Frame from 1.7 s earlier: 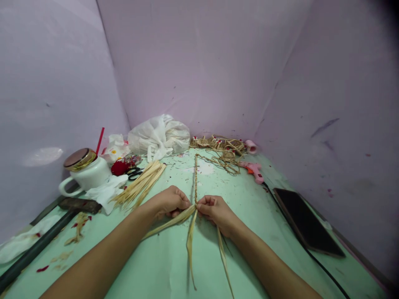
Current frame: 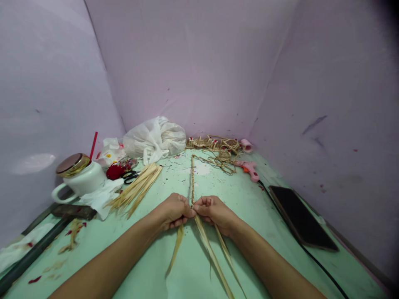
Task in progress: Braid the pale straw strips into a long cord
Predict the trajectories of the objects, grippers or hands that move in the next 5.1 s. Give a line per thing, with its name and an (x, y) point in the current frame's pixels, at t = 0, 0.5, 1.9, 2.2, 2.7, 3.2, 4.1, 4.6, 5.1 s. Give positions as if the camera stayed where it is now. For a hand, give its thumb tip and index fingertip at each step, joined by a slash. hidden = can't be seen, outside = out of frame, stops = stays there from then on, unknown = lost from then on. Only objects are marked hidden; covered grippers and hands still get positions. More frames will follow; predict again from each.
left hand: (195, 214)/(188, 212) (193, 213)/(190, 213) (195, 211)/(191, 212) (191, 216)/(193, 219) (188, 219)/(186, 226) (196, 243)/(195, 247) (189, 218)/(186, 219) stops
right hand: (194, 210)/(197, 211) (194, 212)/(195, 211) (193, 206)/(193, 213) (193, 211)/(194, 220) (192, 213)/(193, 217) (190, 211)/(193, 214) (195, 215)/(195, 220) (189, 230)/(187, 234) (189, 211)/(191, 216)

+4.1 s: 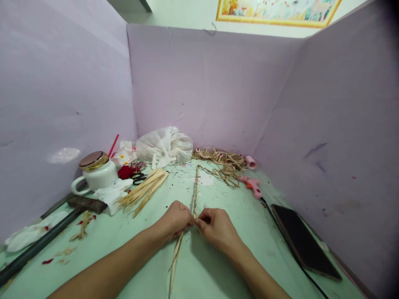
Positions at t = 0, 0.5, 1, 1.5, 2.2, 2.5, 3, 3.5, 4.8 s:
left hand: (193, 223)/(190, 224) (192, 224)/(190, 224) (193, 222)/(192, 223) (188, 228)/(186, 235) (199, 221)/(197, 227) (194, 229)/(189, 231) (193, 229)/(190, 229) (198, 225)/(192, 226) (196, 230)/(193, 235)
right hand: (198, 221)/(197, 227) (192, 236)/(189, 239) (193, 217)/(194, 221) (193, 221)/(199, 225) (194, 222)/(198, 223) (197, 229)/(198, 229) (198, 238)/(196, 242) (197, 218)/(198, 222) (196, 232)/(197, 228)

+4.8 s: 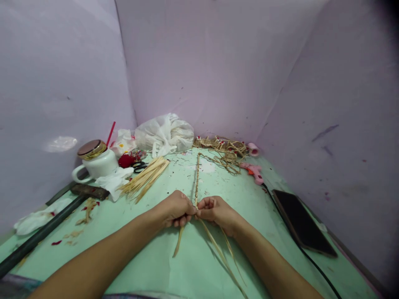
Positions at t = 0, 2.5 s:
right hand: (196, 216)/(198, 212) (200, 203)/(199, 206)

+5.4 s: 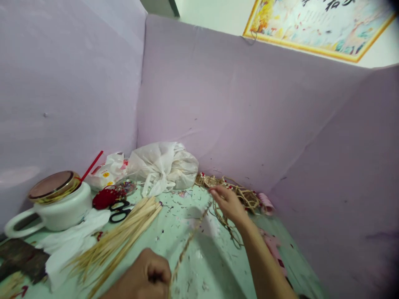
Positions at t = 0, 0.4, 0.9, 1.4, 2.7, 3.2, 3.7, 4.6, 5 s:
braided straw cord with loose ends: (184, 252) (166, 230) (200, 185) (228, 208) (188, 222) (188, 238) (190, 219) (194, 235) (196, 235)
right hand: (213, 193)/(209, 193) (193, 229)/(189, 229) (225, 189)/(223, 192) (274, 203)/(270, 203) (191, 224)/(194, 224) (189, 233)/(190, 243) (198, 224)/(195, 227) (200, 221)/(201, 220) (199, 218)/(196, 215)

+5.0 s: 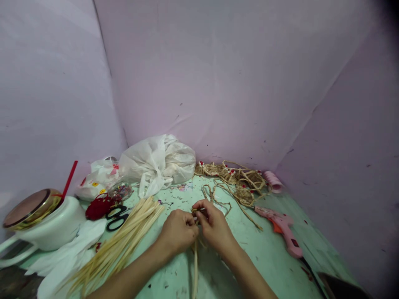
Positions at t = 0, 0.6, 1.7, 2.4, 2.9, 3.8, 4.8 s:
braided straw cord with loose ends: (196, 231) (198, 231) (208, 229) (206, 210) (205, 210) (206, 209) (204, 205)
left hand: (191, 228)/(189, 234) (192, 219)/(191, 227) (200, 221)/(197, 227) (200, 199)/(198, 200) (200, 203)/(199, 204) (199, 202)/(196, 203) (203, 201)/(197, 201)
right hand: (198, 213)/(194, 209) (196, 210)/(197, 209) (204, 204)/(209, 206) (203, 186)/(201, 186) (208, 202)/(205, 195) (220, 218)/(216, 222) (203, 205)/(200, 205)

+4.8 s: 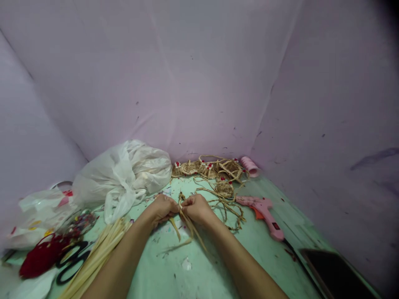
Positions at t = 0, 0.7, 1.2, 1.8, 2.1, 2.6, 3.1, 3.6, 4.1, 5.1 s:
left hand: (180, 209)/(174, 211) (180, 211)/(174, 211) (180, 210)/(175, 212) (181, 211)/(180, 214) (183, 210)/(177, 213) (181, 209)/(176, 210) (179, 208)/(176, 208) (178, 210)/(176, 214) (183, 219)/(183, 223) (185, 209)/(179, 212)
right hand: (182, 212)/(180, 213) (187, 209)/(183, 210) (185, 207)/(183, 209) (184, 208)/(183, 209) (185, 210)/(184, 213) (187, 214)/(187, 216) (184, 204)/(179, 205) (184, 208)/(185, 211) (185, 209)/(186, 210) (185, 214)/(186, 216)

